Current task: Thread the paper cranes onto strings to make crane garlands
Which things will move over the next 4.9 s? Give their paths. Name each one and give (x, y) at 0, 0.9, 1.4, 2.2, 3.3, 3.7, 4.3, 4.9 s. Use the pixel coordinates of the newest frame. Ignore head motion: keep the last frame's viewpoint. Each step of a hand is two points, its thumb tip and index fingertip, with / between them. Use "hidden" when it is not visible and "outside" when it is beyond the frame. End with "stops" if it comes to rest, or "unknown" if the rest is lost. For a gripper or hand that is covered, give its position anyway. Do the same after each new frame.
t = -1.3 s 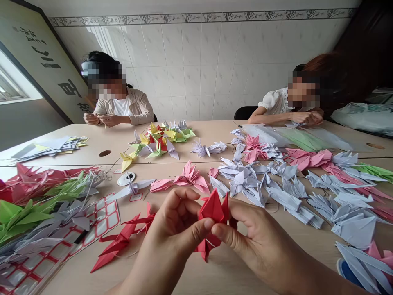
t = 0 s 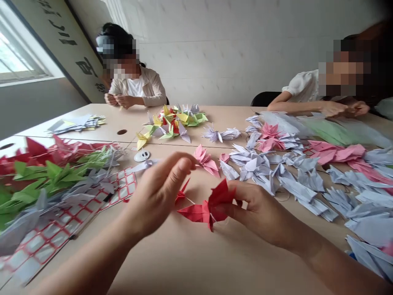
red paper crane garland: (206, 210) (194, 225) (201, 223) (191, 220) (191, 220) (190, 221) (190, 217) (192, 218)
left hand: (191, 159)/(199, 171) (150, 209)/(142, 181) (184, 232)/(188, 211) (196, 230)/(195, 223) (197, 228)/(194, 226) (192, 230)/(192, 226) (193, 224)/(188, 227) (196, 228)/(189, 216)
right hand: (217, 203)/(215, 210) (216, 225)/(205, 205) (226, 206)/(213, 205) (209, 227)/(197, 234) (199, 218)/(198, 223) (196, 229)/(193, 225) (195, 224)/(195, 217) (191, 223)/(188, 229)

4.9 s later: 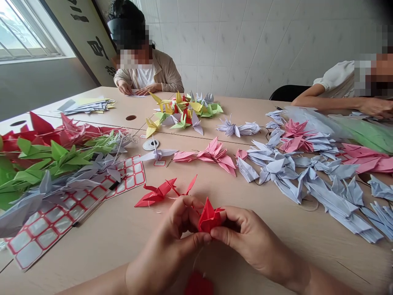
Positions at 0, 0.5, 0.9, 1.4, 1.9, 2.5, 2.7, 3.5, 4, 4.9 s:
red paper crane garland: (205, 220) (202, 218) (210, 227) (201, 232) (202, 226) (208, 225) (207, 229) (207, 226) (206, 223) (208, 237)
left hand: (213, 234)/(205, 220) (202, 229)/(204, 216) (213, 265)/(218, 225) (189, 226)/(207, 206) (181, 214)/(191, 187) (200, 228)/(200, 210) (207, 230)/(203, 203) (206, 231)/(208, 228) (206, 223)/(200, 215) (180, 217)/(202, 192)
right hand: (207, 228)/(203, 234) (211, 222)/(211, 219) (216, 233)/(205, 223) (222, 219)/(211, 216) (227, 211)/(214, 214) (235, 222)/(228, 222) (230, 242)/(222, 244) (215, 228)/(214, 232) (209, 226)/(208, 219) (224, 229)/(207, 238)

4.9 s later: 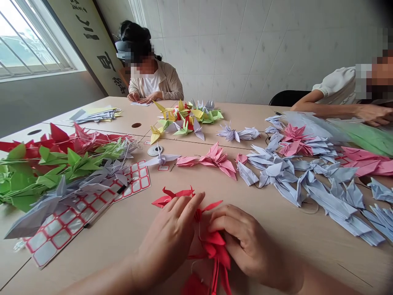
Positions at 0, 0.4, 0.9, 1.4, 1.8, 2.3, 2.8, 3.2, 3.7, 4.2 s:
red paper crane garland: (210, 238) (213, 237) (215, 240) (216, 236) (217, 236) (217, 236) (218, 230) (219, 219) (218, 217) (218, 215)
left hand: (184, 218)/(204, 194) (188, 213)/(203, 192) (187, 214)/(202, 202) (170, 201)/(176, 177) (163, 195)/(166, 177) (187, 203)/(189, 195) (181, 182)/(186, 179) (187, 175)/(194, 168) (216, 208)/(218, 199) (216, 207)/(221, 203)
right hand: (225, 229)/(209, 236) (219, 216)/(208, 209) (223, 214)/(214, 214) (228, 212)/(216, 212) (228, 206)/(220, 205) (229, 208)/(220, 206) (233, 202)/(225, 198) (239, 198)/(231, 196) (231, 212)/(219, 210) (224, 208)/(225, 191)

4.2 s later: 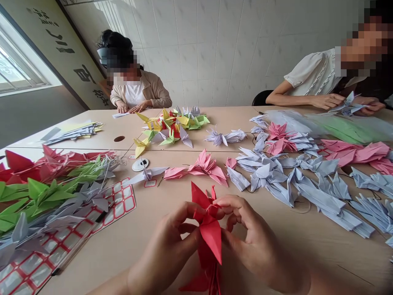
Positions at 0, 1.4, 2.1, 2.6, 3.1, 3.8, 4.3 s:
red paper crane garland: (209, 238) (209, 243) (208, 250) (203, 250) (204, 250) (208, 251) (211, 257)
left hand: (207, 227)/(212, 222) (208, 228)/(205, 216) (204, 234)/(207, 223) (192, 215)/(199, 207) (194, 221)/(205, 219) (198, 236)/(190, 204) (203, 243)/(217, 229)
right hand: (216, 226)/(214, 207) (212, 225)/(211, 208) (209, 231)/(209, 241) (225, 225)/(215, 216) (226, 219)/(214, 200) (240, 265)/(217, 248) (227, 249)/(229, 244)

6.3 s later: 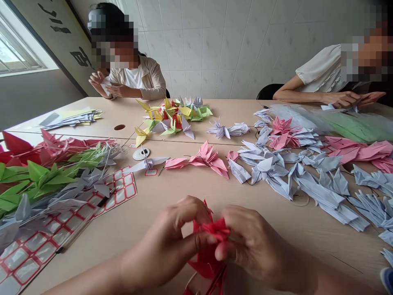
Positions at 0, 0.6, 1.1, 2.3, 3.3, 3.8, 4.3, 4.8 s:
left hand: (214, 232)/(210, 238) (208, 209)/(203, 213) (192, 271)/(198, 232) unknown
right hand: (215, 241)/(221, 252) (219, 212)/(218, 223) unknown

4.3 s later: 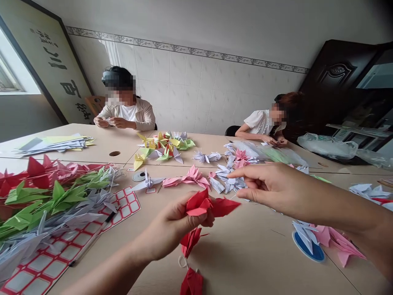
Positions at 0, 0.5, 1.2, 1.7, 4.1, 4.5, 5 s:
red paper crane garland: (198, 221) (197, 219) (203, 224) (210, 211) (245, 206) (229, 215) (219, 217)
left hand: (208, 211)/(214, 206) (202, 205)/(208, 204) (212, 226)/(216, 228) (207, 216)/(218, 215) (228, 257)/(221, 201) outside/(232, 209) (212, 247)/(210, 190)

